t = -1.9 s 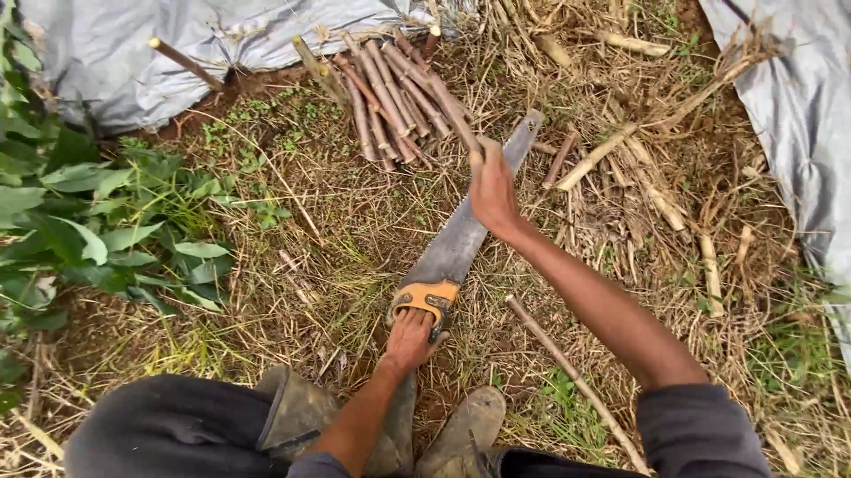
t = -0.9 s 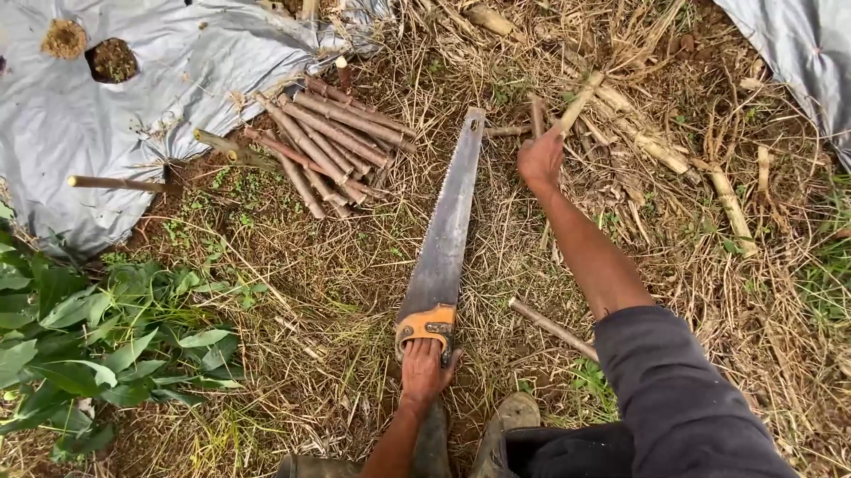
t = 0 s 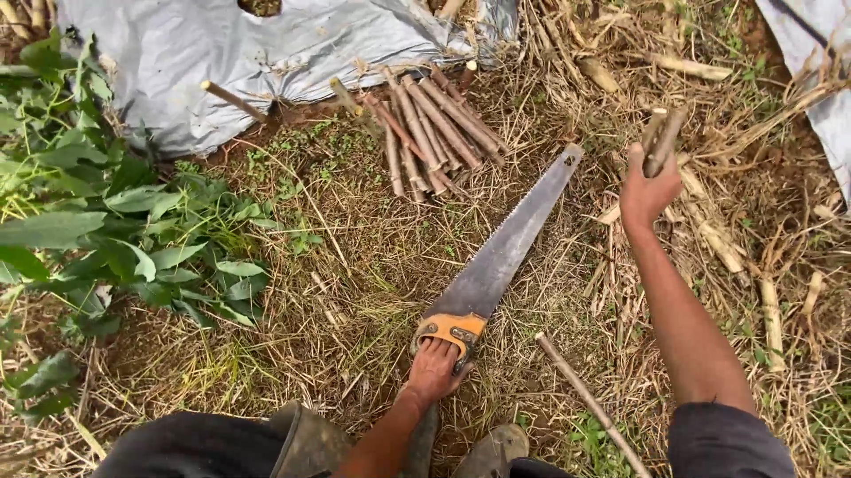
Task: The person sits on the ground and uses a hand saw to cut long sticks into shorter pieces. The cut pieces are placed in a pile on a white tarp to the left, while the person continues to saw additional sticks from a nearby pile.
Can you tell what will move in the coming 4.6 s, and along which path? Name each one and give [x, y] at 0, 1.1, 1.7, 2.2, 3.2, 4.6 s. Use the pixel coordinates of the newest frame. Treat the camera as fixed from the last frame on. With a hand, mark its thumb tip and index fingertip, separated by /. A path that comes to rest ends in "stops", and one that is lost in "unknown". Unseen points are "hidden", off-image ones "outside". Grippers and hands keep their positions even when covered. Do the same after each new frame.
hand saw with orange handle: [497, 263] [493, 268] [498, 264] [493, 258] [561, 363] [578, 378]
short reddish-brown stick: [665, 141] [424, 111] [416, 131] stops
short thin brown stick: [650, 135] [409, 109] [403, 122] stops
long brown stick: [593, 405] [593, 405] [593, 405] [619, 433] [665, 432] [650, 428]
left hand: [474, 363]/[458, 348] [470, 368]/[457, 350] [473, 367]/[459, 349] [475, 368]/[459, 350] [506, 437]/[499, 428] [513, 458]/[521, 446]
right hand: [639, 145]/[642, 150] [399, 154]/[417, 124] [618, 319]/[625, 313] [605, 420]/[608, 407] [607, 368]/[621, 399] [603, 362]/[606, 392]

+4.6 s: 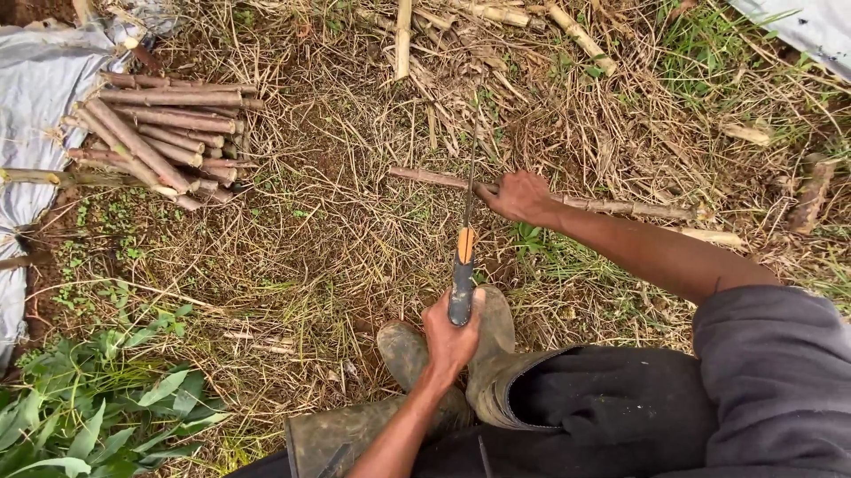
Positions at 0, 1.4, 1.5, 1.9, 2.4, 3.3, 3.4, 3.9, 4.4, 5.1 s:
hand saw with orange handle: [468, 212] [458, 208] [461, 222] [460, 213] [457, 220] [453, 221] [454, 207] [453, 194] [458, 204] [451, 207]
left hand: [473, 312]/[472, 299] [457, 285]/[456, 297] [463, 311]/[464, 325] [460, 300]/[458, 311] [457, 307]/[460, 322] [459, 307]/[460, 318] [458, 282]/[460, 300] [452, 264]/[455, 283] [468, 281]/[469, 295] [457, 285]/[455, 299]
right hand: [480, 183]/[505, 202] [499, 189]/[506, 204] [500, 185]/[506, 201] [499, 184]/[505, 200] [488, 181]/[502, 193] [488, 167]/[499, 191] [488, 176]/[501, 195] [490, 182]/[495, 190] [492, 179]/[506, 185] [493, 179]/[502, 190]

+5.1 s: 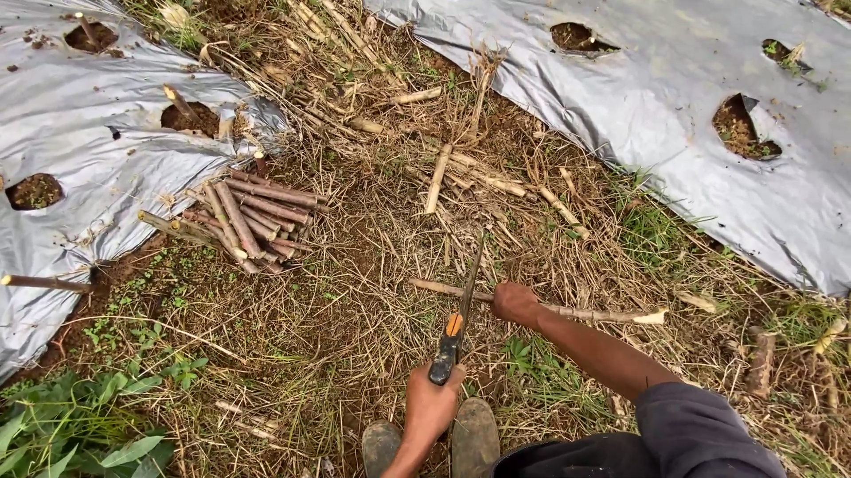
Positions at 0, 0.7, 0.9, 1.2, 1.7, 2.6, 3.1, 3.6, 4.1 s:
hand saw with orange handle: [465, 305] [465, 302] [463, 315] [465, 310] [466, 313] [468, 312] [467, 312] [470, 322] [466, 323]
left hand: [461, 373]/[458, 386] [459, 367]/[457, 380] [457, 380]/[453, 396] [460, 376]/[458, 392] [461, 381]/[459, 394] [468, 379]/[461, 397] [465, 374]/[462, 388] [466, 392]/[461, 410] [460, 395]/[454, 411]

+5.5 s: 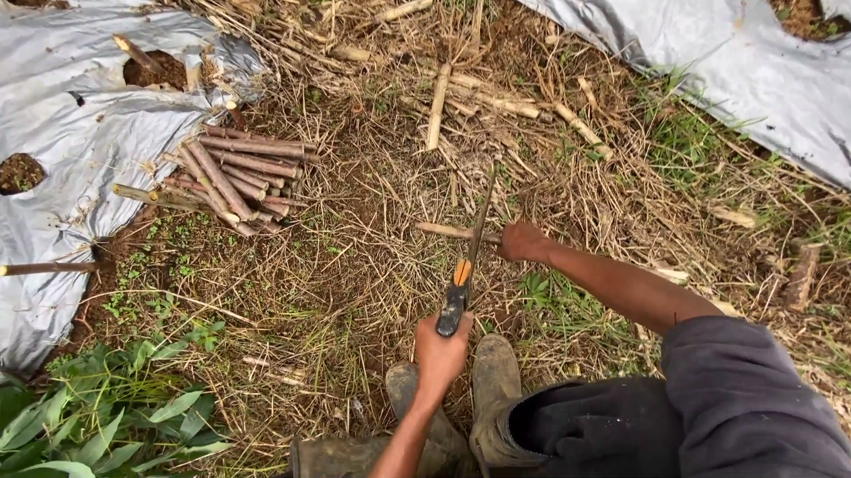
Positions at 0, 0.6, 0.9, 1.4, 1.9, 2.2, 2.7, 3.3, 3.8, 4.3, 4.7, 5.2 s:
long brown stick: [552, 252] [552, 245] [545, 252] [551, 247] [554, 244] [560, 245] stops
left hand: [468, 319]/[465, 334] [467, 321]/[467, 336] [468, 312]/[469, 324] [464, 316]/[465, 325] [471, 317]/[469, 324] [466, 312]/[465, 321] [470, 313]/[469, 327] [468, 333]/[457, 353] [475, 326]/[472, 338] [458, 314]/[458, 319] [466, 313]/[465, 321] [478, 312]/[475, 316]

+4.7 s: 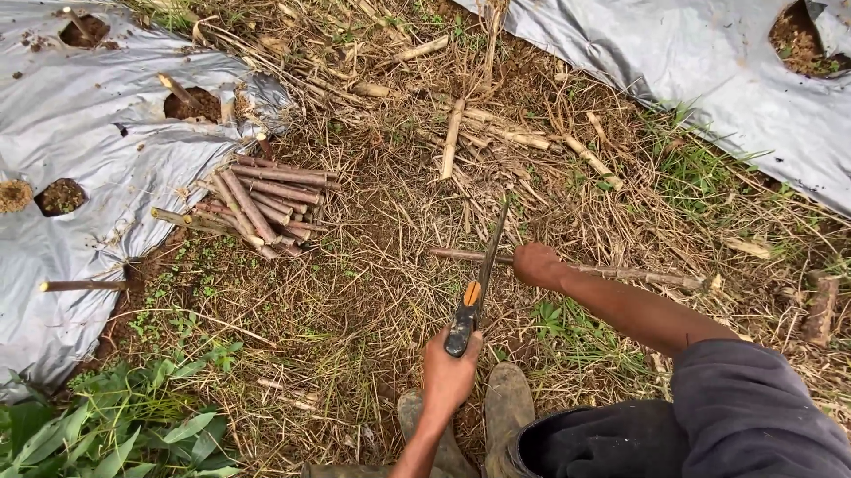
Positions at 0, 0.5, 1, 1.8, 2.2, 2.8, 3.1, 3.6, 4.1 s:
hand saw with orange handle: [484, 276] [489, 273] [490, 281] [392, 249] [392, 258] [393, 265] [395, 267] [398, 261] [400, 268]
long brown stick: [568, 268] [569, 265] [584, 258] [553, 285] [553, 285] [553, 285] [553, 285] [577, 288] [544, 262]
short tan stick: hidden hidden hidden [464, 249] [471, 244] [285, 198] [222, 217] stops
left hand: [478, 336]/[477, 344] [490, 335]/[486, 340] [487, 342]/[484, 347] [418, 331]/[411, 324] [427, 358]/[423, 337] [435, 360]/[422, 336] [431, 366]/[422, 344] [441, 366]/[428, 348] [431, 321]/[431, 333]
right hand: [517, 262]/[526, 271] [516, 263]/[525, 271] [528, 271]/[530, 272] [487, 251]/[485, 245] [492, 256]/[489, 244] [311, 220]/[304, 213] [380, 240]/[376, 211] [567, 292]/[571, 281] [525, 255]/[520, 259]

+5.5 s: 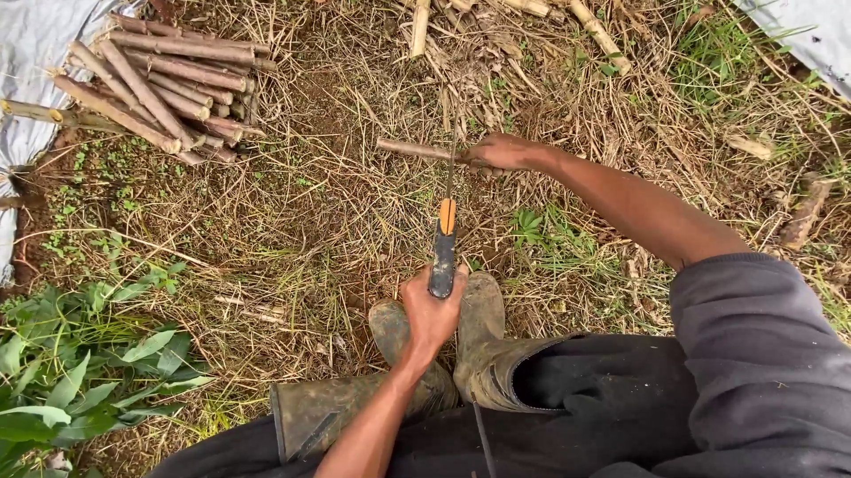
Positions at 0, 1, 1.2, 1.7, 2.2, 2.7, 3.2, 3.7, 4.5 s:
hand saw with orange handle: [448, 193] [454, 191] [455, 189] [462, 191] [458, 195] [459, 197] [460, 193] [455, 225] [454, 246]
long brown stick: [472, 158] [477, 164] [478, 167] [477, 166] [476, 169] [484, 171] stops
left hand: [461, 276]/[456, 288] [461, 281]/[456, 298] [461, 280]/[456, 295] [469, 291]/[464, 294] [461, 280]/[457, 293] [465, 284]/[459, 294] [460, 280]/[457, 290] [452, 302]/[456, 333] [459, 344]/[454, 358]
right hand: [467, 154]/[475, 170] [471, 177]/[467, 171] [468, 162]/[471, 182] [475, 162]/[477, 175] [475, 179]/[481, 186] [477, 182]/[486, 173] [481, 187]/[496, 191] [489, 182]/[500, 187] [497, 172]/[499, 185]

